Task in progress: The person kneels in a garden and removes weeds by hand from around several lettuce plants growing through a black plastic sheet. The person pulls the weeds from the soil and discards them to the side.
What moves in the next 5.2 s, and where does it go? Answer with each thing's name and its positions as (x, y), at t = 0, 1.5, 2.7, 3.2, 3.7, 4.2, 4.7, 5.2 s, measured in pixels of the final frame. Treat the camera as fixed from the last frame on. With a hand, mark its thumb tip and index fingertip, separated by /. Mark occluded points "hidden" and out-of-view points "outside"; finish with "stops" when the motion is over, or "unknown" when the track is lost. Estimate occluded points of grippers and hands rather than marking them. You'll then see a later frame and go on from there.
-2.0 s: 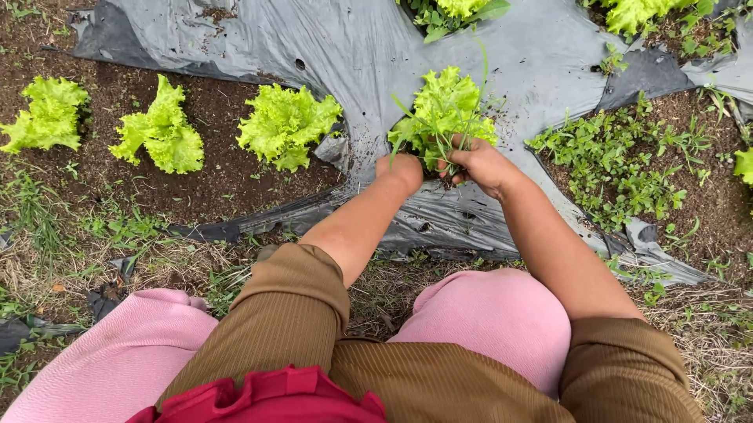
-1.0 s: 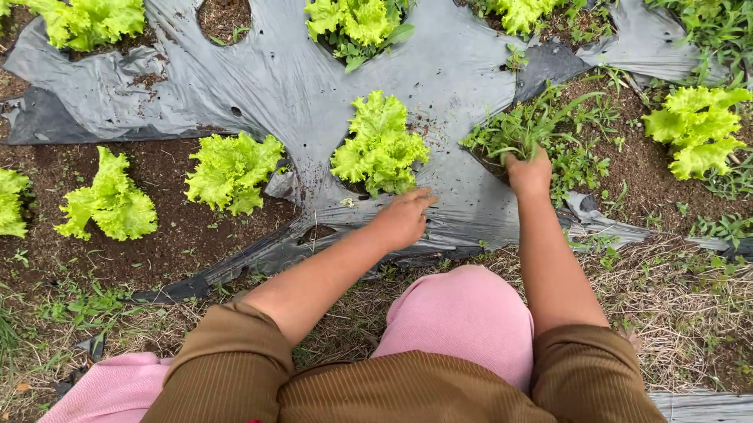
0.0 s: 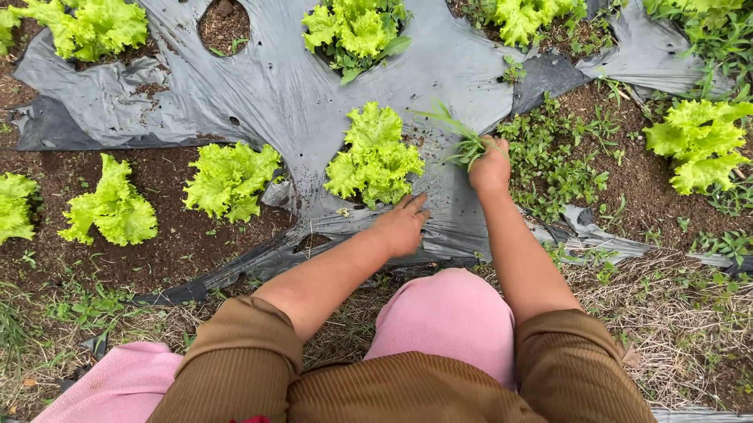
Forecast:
bunch of long grassy weeds: (468, 146) (357, 52) (384, 29) (335, 41) (358, 27) outside outside (359, 22)
small clump of leafy weeds: hidden hidden hidden (269, 58) (235, 33) outside (355, 8) (335, 22)
left hand: (422, 237)/(425, 213) (331, 37)/(341, 21) (344, 54)/(343, 57) (277, 64)/(279, 69) (234, 46)/(227, 43) outside (353, 21)/(352, 13) (336, 20)/(337, 10)
right hand: (474, 147)/(479, 139) (365, 65)/(374, 58) (364, 41)/(372, 40) (336, 55)/(348, 59) (340, 41)/(346, 42) outside/(420, 1) outside (373, 26)/(365, 8)

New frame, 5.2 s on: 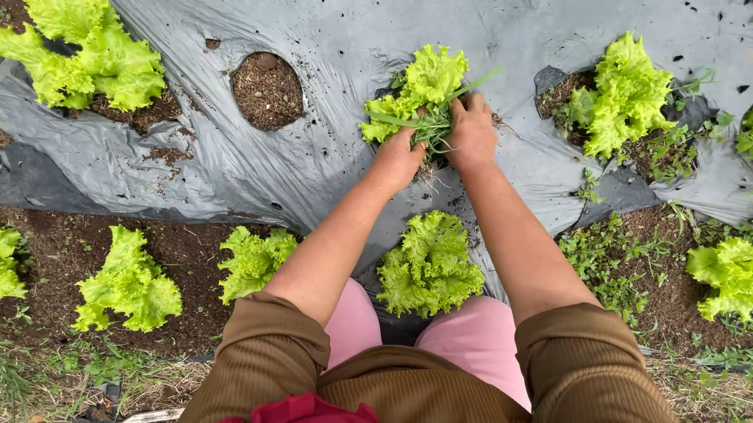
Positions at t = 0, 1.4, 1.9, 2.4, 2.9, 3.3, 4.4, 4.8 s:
bunch of long grassy weeds: (439, 126) (511, 96) (496, 67) (387, 70) (436, 64) (458, 48) (538, 143) (432, 149)
small clump of leafy weeds: (419, 139) (377, 116) hidden hidden hidden hidden hidden hidden
left hand: (423, 141)/(421, 119) (389, 138)/(386, 112) (418, 164)/(426, 141) (443, 176)/(445, 172) (418, 175)/(427, 155) (426, 172)/(433, 144) (421, 134)/(428, 119) (402, 129)/(408, 125)
right hand: (456, 136)/(450, 111) (479, 106)/(492, 96) (469, 77)/(476, 74) (365, 84)/(376, 78) (415, 90)/(453, 84) (447, 78)/(465, 70) (524, 130)/(514, 137) (434, 168)/(448, 162)

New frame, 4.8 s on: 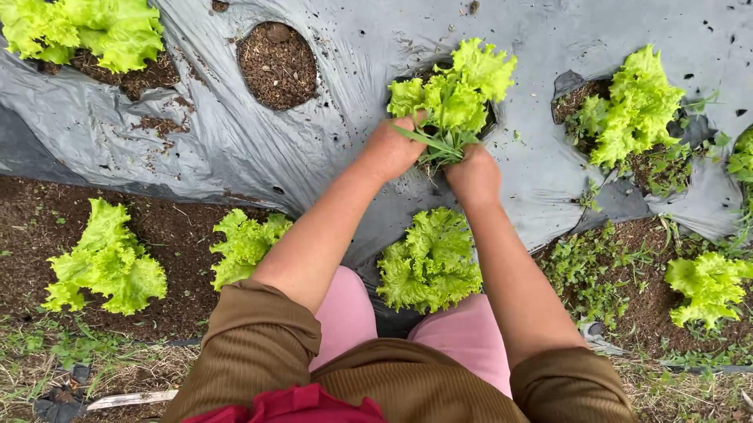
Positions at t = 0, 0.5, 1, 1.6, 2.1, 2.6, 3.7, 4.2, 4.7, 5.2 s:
bunch of long grassy weeds: (446, 148) (471, 156) (671, 326) outside (609, 351) (603, 300) (593, 290) (581, 304) (629, 281) (600, 287)
small clump of leafy weeds: hidden (361, 168) (370, 168) (490, 298) (505, 315) (525, 310) (571, 311) (558, 295) (545, 280) (561, 307)
left hand: (426, 127)/(431, 123) (366, 178)/(381, 163) (376, 175)/(391, 165) (486, 309)/(497, 281) (494, 322)/(513, 295) (524, 322)/(522, 303) (566, 318)/(570, 305) (552, 306)/(549, 297) (547, 284)/(540, 282) (556, 311)/(556, 304)
right hand: (446, 167)/(460, 162) (451, 170)/(468, 169) (630, 326)/(630, 312) (720, 369)/(727, 355) (624, 362)/(626, 349) (623, 300)/(614, 292) (617, 305)/(607, 292) (603, 316)/(596, 299) (620, 310)/(621, 292) (609, 312)/(597, 296)

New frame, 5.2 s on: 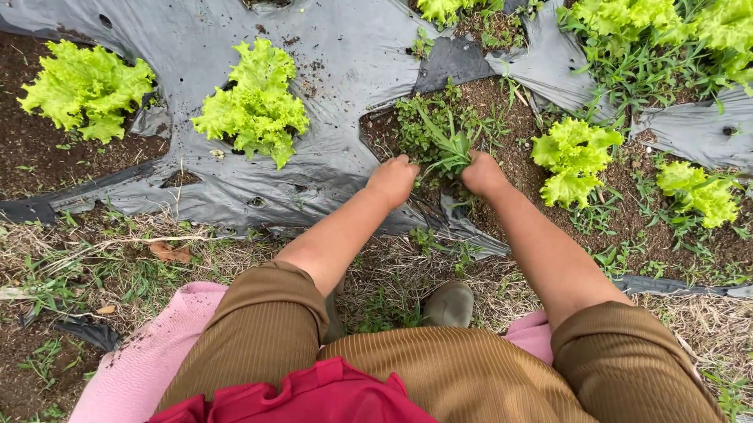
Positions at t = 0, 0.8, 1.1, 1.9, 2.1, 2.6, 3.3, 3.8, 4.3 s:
bunch of long grassy weeds: (453, 154) (485, 134) (458, 135) (483, 133) (442, 134) (433, 143) (529, 117) (477, 123) (490, 156)
small clump of leafy weeds: (416, 179) (412, 169) (411, 166) (400, 136) (397, 128) (377, 114) (385, 126) stops
left hand: (408, 180)/(412, 177) (422, 183)/(426, 174) (416, 175)/(410, 170) (407, 150)/(408, 145) (399, 138)/(390, 141) (381, 125)/(369, 114) (384, 134)/(379, 120) stops
right hand: (464, 180)/(455, 169) (468, 154)/(480, 150) (462, 162)/(459, 156) (466, 153)/(482, 154) (436, 163)/(439, 154) (414, 169)/(430, 161) (508, 137)/(523, 129) (497, 140)/(497, 127) (511, 177)/(502, 161)

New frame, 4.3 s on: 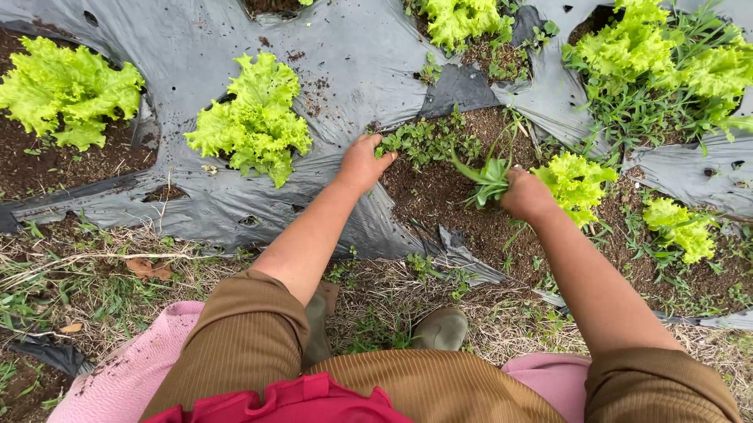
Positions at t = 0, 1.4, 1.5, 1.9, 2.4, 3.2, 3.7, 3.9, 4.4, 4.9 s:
bunch of long grassy weeds: (491, 182) (466, 139) (481, 139) (480, 133) (410, 142) (415, 152) (455, 111) (446, 141) (478, 138) (463, 122)
small clump of leafy weeds: (385, 147) (389, 149) (393, 148) (417, 165) (390, 171) (388, 162) (392, 155) (392, 153) (392, 155) (407, 175)
left hand: (390, 153)/(380, 138) (390, 156)/(386, 139) (390, 160)/(388, 137) (410, 156)/(409, 155) (382, 182)/(384, 164) (383, 168)/(388, 152) (389, 163)/(390, 151) (389, 164)/(388, 150) (392, 165)/(391, 153) (402, 179)/(402, 173)
right hand: (511, 205)/(502, 188) (451, 152)/(461, 140) (467, 155)/(477, 143) (456, 148)/(463, 140) (430, 147)/(428, 127) (419, 160)/(425, 155) (432, 123)/(442, 118) (434, 160)/(444, 153) (456, 149)/(469, 141) (446, 145)/(457, 128)

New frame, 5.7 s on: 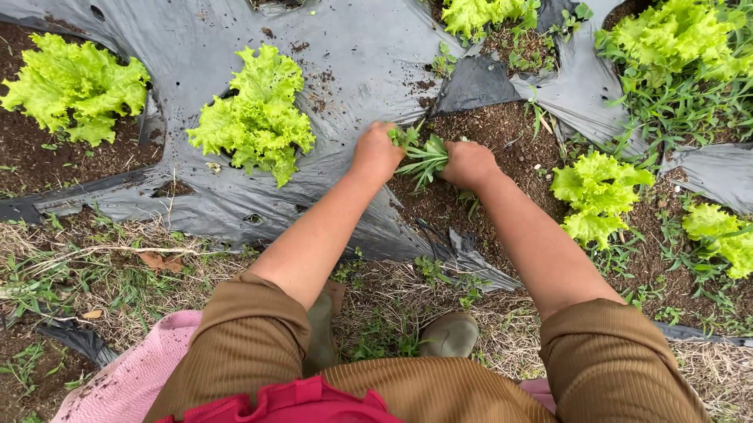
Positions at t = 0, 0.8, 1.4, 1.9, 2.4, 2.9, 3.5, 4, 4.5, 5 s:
bunch of long grassy weeds: (431, 159) (438, 144) (452, 140) (420, 173) (555, 187) (598, 368) hidden hidden hidden hidden
small clump of leafy weeds: (404, 137) (413, 123) hidden hidden hidden hidden hidden hidden hidden hidden
left hand: (402, 143)/(395, 131) (420, 154)/(418, 137) (424, 142)/(425, 129) (409, 168)/(407, 162) (535, 202)/(535, 185) (588, 320)/(595, 305) (462, 162)/(467, 136) (447, 144)/(455, 111) (476, 143)/(486, 121) (469, 174)/(472, 169)
right hand: (446, 169)/(443, 151) (462, 150)/(456, 130) (467, 163)/(468, 146) (440, 180)/(433, 161) (554, 208)/(565, 188) (587, 391)/(603, 378) (530, 154)/(532, 150) (528, 100)/(529, 98) (537, 106)/(543, 98) (542, 88)/(541, 86)

